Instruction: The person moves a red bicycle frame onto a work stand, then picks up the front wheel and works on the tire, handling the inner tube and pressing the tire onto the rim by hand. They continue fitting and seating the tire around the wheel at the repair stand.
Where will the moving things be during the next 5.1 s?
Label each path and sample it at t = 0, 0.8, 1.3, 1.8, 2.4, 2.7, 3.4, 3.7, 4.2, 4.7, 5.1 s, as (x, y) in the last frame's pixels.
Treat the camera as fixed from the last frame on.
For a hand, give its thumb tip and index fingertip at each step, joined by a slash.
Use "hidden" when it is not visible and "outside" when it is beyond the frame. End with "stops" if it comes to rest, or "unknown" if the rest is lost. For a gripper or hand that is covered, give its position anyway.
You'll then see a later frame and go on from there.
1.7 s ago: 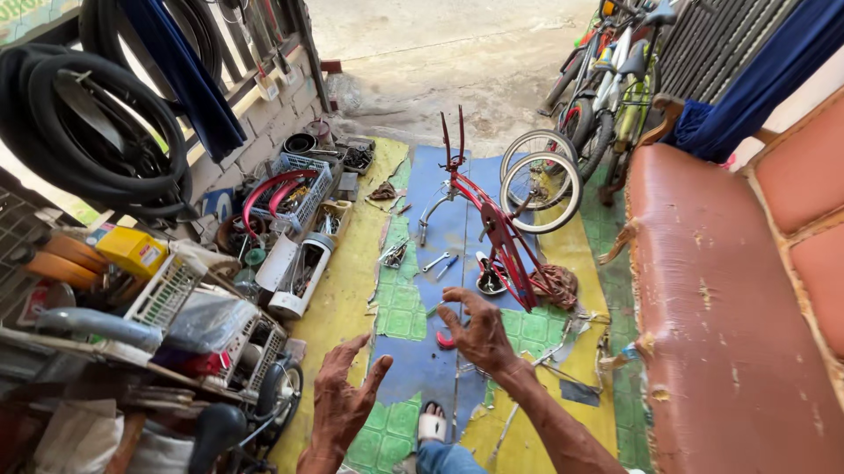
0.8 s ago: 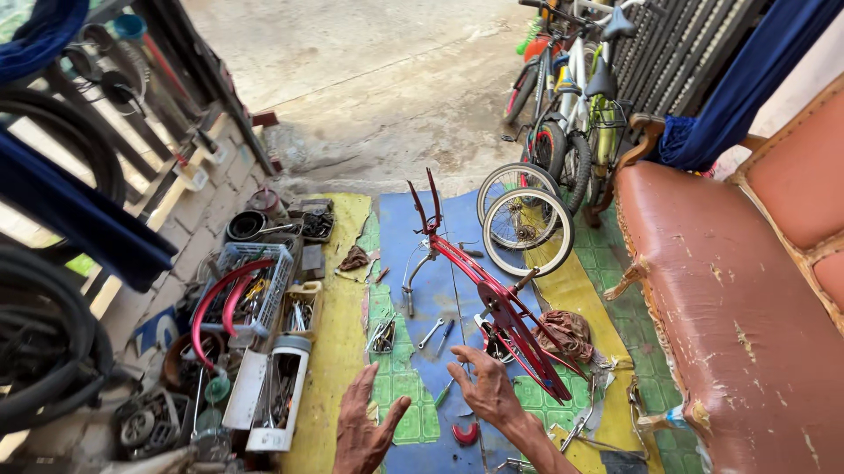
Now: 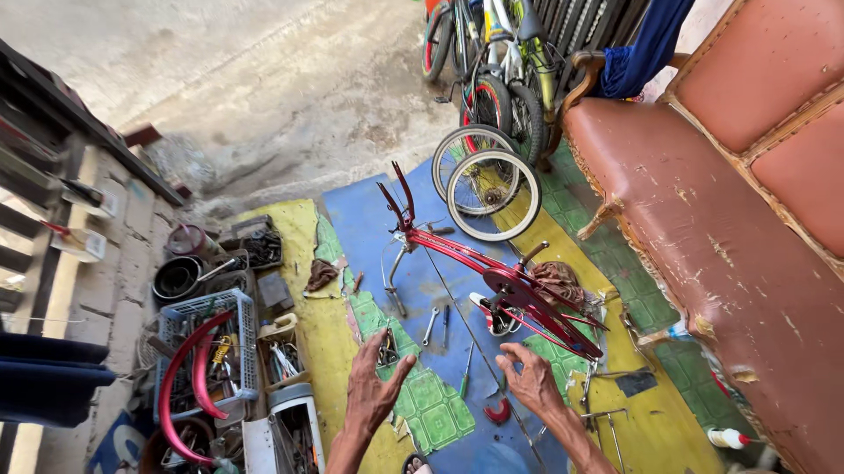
red bicycle frame: (485, 266) (485, 266) (485, 266) (485, 266) (467, 270) stops
left hand: (411, 361)/(383, 330) (426, 262)/(402, 248) (416, 244)/(399, 238) (454, 252)/(449, 241) (507, 271)/(509, 273) (506, 275)/(510, 276) (502, 276)/(505, 260) (469, 250)/(461, 239) (399, 196)/(389, 209) (395, 195)/(396, 210) (396, 195)/(403, 208)
right hand: (498, 357)/(503, 344) (500, 288)/(506, 280) (521, 286)/(522, 285) (519, 279)/(518, 271) (515, 280)/(516, 276) (514, 278)/(513, 274) (513, 281)/(515, 277) (494, 264)/(500, 262) (473, 281)/(485, 285) stops

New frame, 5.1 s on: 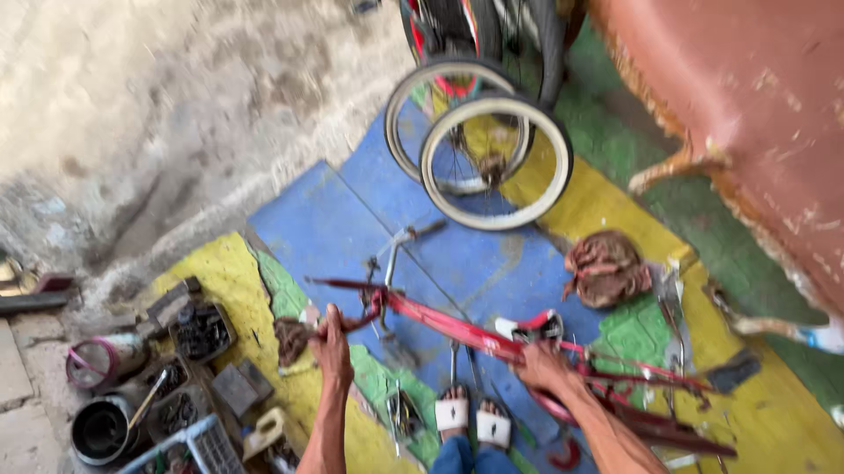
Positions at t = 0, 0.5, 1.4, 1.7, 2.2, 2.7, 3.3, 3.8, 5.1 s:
red bicycle frame: (481, 338) (517, 381) outside outside outside outside hidden hidden hidden
left hand: (328, 292)/(350, 307) (318, 341)/(347, 361) (472, 472)/outside outside unknown
right hand: (505, 364)/(518, 355) (554, 421)/(573, 409) outside outside outside outside unknown

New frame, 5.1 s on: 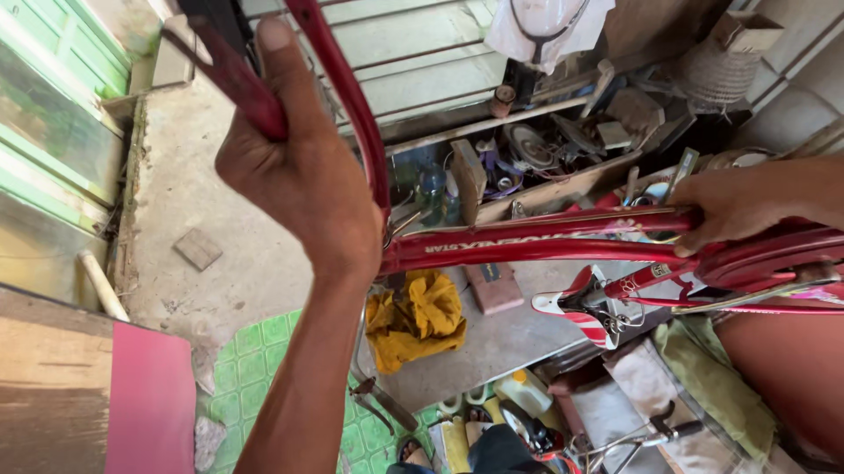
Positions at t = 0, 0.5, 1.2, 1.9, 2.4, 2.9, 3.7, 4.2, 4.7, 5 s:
red bicycle frame: (593, 237) (579, 200) (566, 180) (549, 161) (552, 169) (566, 160) (564, 183) (565, 176) (564, 179) (569, 189)
left hand: (276, 46)/(326, 141) (306, 49)/(345, 131) (362, 59)/(392, 107) (345, 67)/(369, 119) (362, 82)/(374, 123) (399, 132)/(356, 126) (515, 190)/(499, 171) (512, 183)/(497, 170) (514, 183)/(501, 171) (513, 188)/(503, 175)
right hand: (677, 255)/(677, 232) (649, 227)/(642, 214) (632, 206)/(629, 190) (613, 186)/(606, 174) (612, 189)/(612, 178) (583, 186)/(594, 158) (628, 214)/(624, 213) (629, 195)/(617, 197) (604, 214)/(607, 202) (609, 212)/(615, 202)

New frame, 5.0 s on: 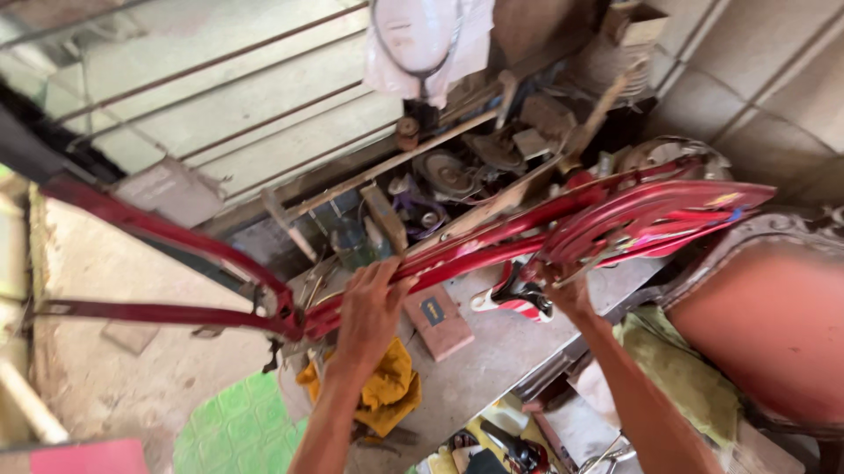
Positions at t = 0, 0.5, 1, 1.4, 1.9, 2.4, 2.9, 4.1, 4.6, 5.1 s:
red bicycle frame: (481, 249) (494, 237) (485, 246) (489, 245) (485, 244) (507, 249) (468, 267) (519, 264) stops
left hand: (412, 278)/(400, 262) (416, 274)/(409, 252) (341, 345)/(338, 351) (288, 328)/(247, 304) (303, 330)/(304, 317) (303, 355)/(306, 329) (294, 359)/(299, 334) outside/(384, 460) outside outside
right hand: (533, 253)/(538, 241) (537, 248)/(540, 238) (485, 328)/(479, 309) (328, 403)/(341, 367) (307, 387)/(325, 375) (348, 388)/(356, 368) (364, 365)/(379, 376) outside outside outside

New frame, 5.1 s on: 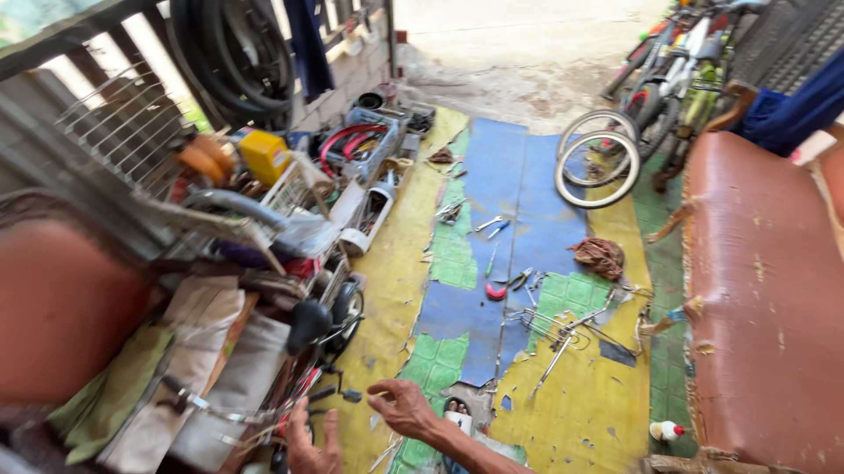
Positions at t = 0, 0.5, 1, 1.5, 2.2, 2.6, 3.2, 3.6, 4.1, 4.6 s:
left hand: (339, 393)/(298, 376) (461, 275)/(437, 255) (523, 214)/(511, 201) (530, 145)/(524, 138) (509, 114)/(503, 114) (454, 93)/(446, 96) (373, 139)/(360, 147) (340, 185)/(327, 193) (265, 209)/(255, 219) (160, 324)/(139, 348)
right hand: (362, 395)/(363, 386) (470, 278)/(465, 275) (535, 228)/(533, 228) (537, 164)/(538, 167) (512, 129)/(511, 132) (451, 111)/(446, 115) (365, 144)/(357, 150) (339, 195)/(332, 201) (275, 228)/(270, 235) (152, 319)/(145, 328)

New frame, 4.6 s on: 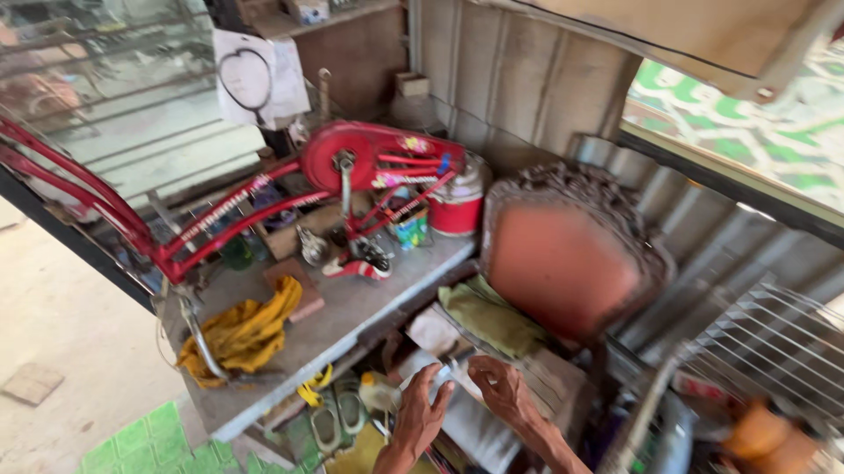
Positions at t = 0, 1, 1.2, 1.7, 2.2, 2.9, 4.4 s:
maroon piece of sandpaper: hidden hidden hidden (419, 219) (396, 302) (490, 394) outside
left hand: (453, 379)/(440, 360) (357, 281)/(346, 267) (349, 284)/(341, 275) (366, 283)/(364, 279) (391, 286)/(391, 283) (503, 377)/(485, 369) outside
right hand: (472, 370)/(470, 363) (386, 221)/(391, 215) (386, 213)/(391, 209) (419, 226)/(425, 230) (412, 318)/(424, 317) (520, 407)/(519, 405) outside

